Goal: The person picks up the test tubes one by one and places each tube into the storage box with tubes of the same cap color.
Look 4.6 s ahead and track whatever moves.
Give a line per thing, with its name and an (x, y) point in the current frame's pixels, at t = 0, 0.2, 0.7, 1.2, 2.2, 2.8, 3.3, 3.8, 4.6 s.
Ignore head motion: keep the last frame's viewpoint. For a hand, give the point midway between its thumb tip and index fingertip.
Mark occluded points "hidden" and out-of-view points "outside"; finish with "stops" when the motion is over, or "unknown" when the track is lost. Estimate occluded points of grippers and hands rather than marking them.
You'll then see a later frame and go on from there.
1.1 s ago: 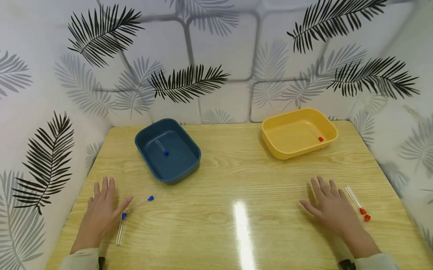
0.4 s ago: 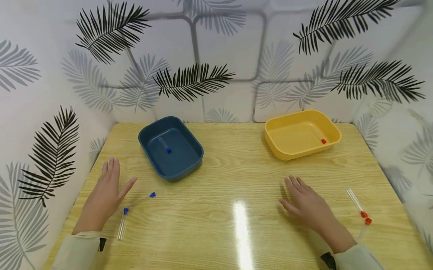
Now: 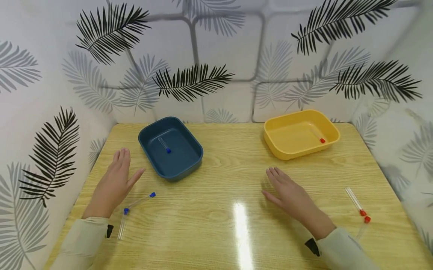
dark blue storage box: (170, 149) (170, 149) (170, 149) (170, 149) (172, 149) (180, 149) (187, 149) (195, 149) (204, 149)
left hand: (143, 158) (147, 155) (155, 147) (158, 139) (159, 136) (168, 133) (177, 132) (188, 130) (198, 129)
right hand: (262, 177) (251, 175) (225, 170) (207, 164) (201, 164) (203, 169) (205, 174) (209, 179) unknown

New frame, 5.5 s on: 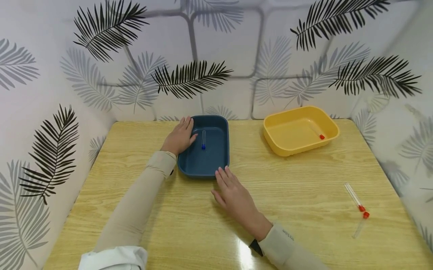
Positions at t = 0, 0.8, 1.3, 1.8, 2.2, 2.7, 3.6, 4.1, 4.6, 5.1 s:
yellow storage box: (301, 131) (301, 131) (301, 131) (301, 131) (301, 131) (301, 131) (299, 130) (296, 134) (291, 138) (284, 143)
left hand: (198, 128) (199, 132) (199, 134) (206, 128) (246, 140) (283, 150) (277, 147) (277, 153) (279, 161) (282, 173)
right hand: (216, 178) (217, 184) (218, 187) (234, 173) (289, 145) (322, 134) (320, 133) (316, 131) (310, 131) (299, 128)

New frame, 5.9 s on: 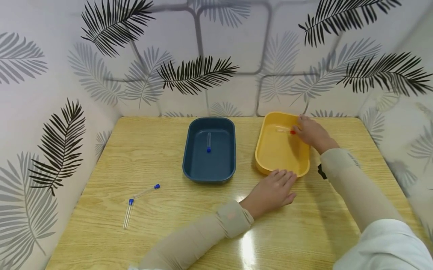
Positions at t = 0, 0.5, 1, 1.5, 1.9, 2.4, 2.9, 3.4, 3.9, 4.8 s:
yellow storage box: (283, 145) (281, 148) (278, 149) (276, 151) stops
right hand: (290, 123) (284, 123) (278, 123) (276, 125) (272, 125) (273, 125) (292, 121) (331, 141) (348, 174) (343, 186)

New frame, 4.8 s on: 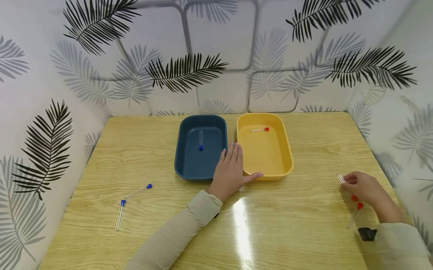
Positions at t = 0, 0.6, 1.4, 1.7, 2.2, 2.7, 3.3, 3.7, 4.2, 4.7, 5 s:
red-capped test tube: (347, 187) (340, 185) (334, 186) (331, 180) (320, 162) (296, 152) (271, 150) (255, 153) (246, 156) stops
right hand: (333, 180) (327, 178) (323, 177) (319, 171) (308, 151) (287, 142) (264, 143) (251, 146) (244, 150) stops

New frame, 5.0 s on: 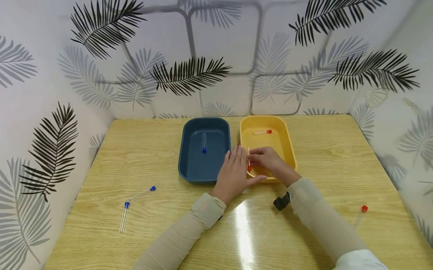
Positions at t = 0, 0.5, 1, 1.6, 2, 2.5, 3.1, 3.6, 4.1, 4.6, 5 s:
red-capped test tube: (359, 218) (359, 218) (359, 218) (359, 218) (359, 218) (359, 218) (359, 218) (359, 218) (357, 219) (348, 215) (337, 209)
right hand: (248, 152) (248, 153) (250, 149) (253, 145) (261, 136) (284, 145) (343, 173) (364, 196) (350, 201) (336, 200) (326, 196)

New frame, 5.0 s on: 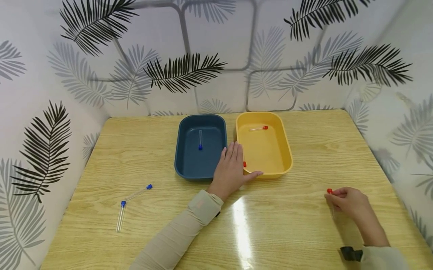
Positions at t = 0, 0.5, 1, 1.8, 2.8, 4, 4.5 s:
red-capped test tube: (332, 204) (328, 200) (328, 182) (297, 143) (254, 140) (253, 143) (253, 145)
right hand: (321, 191) (317, 187) (318, 169) (291, 136) (252, 133) (250, 138) (250, 138)

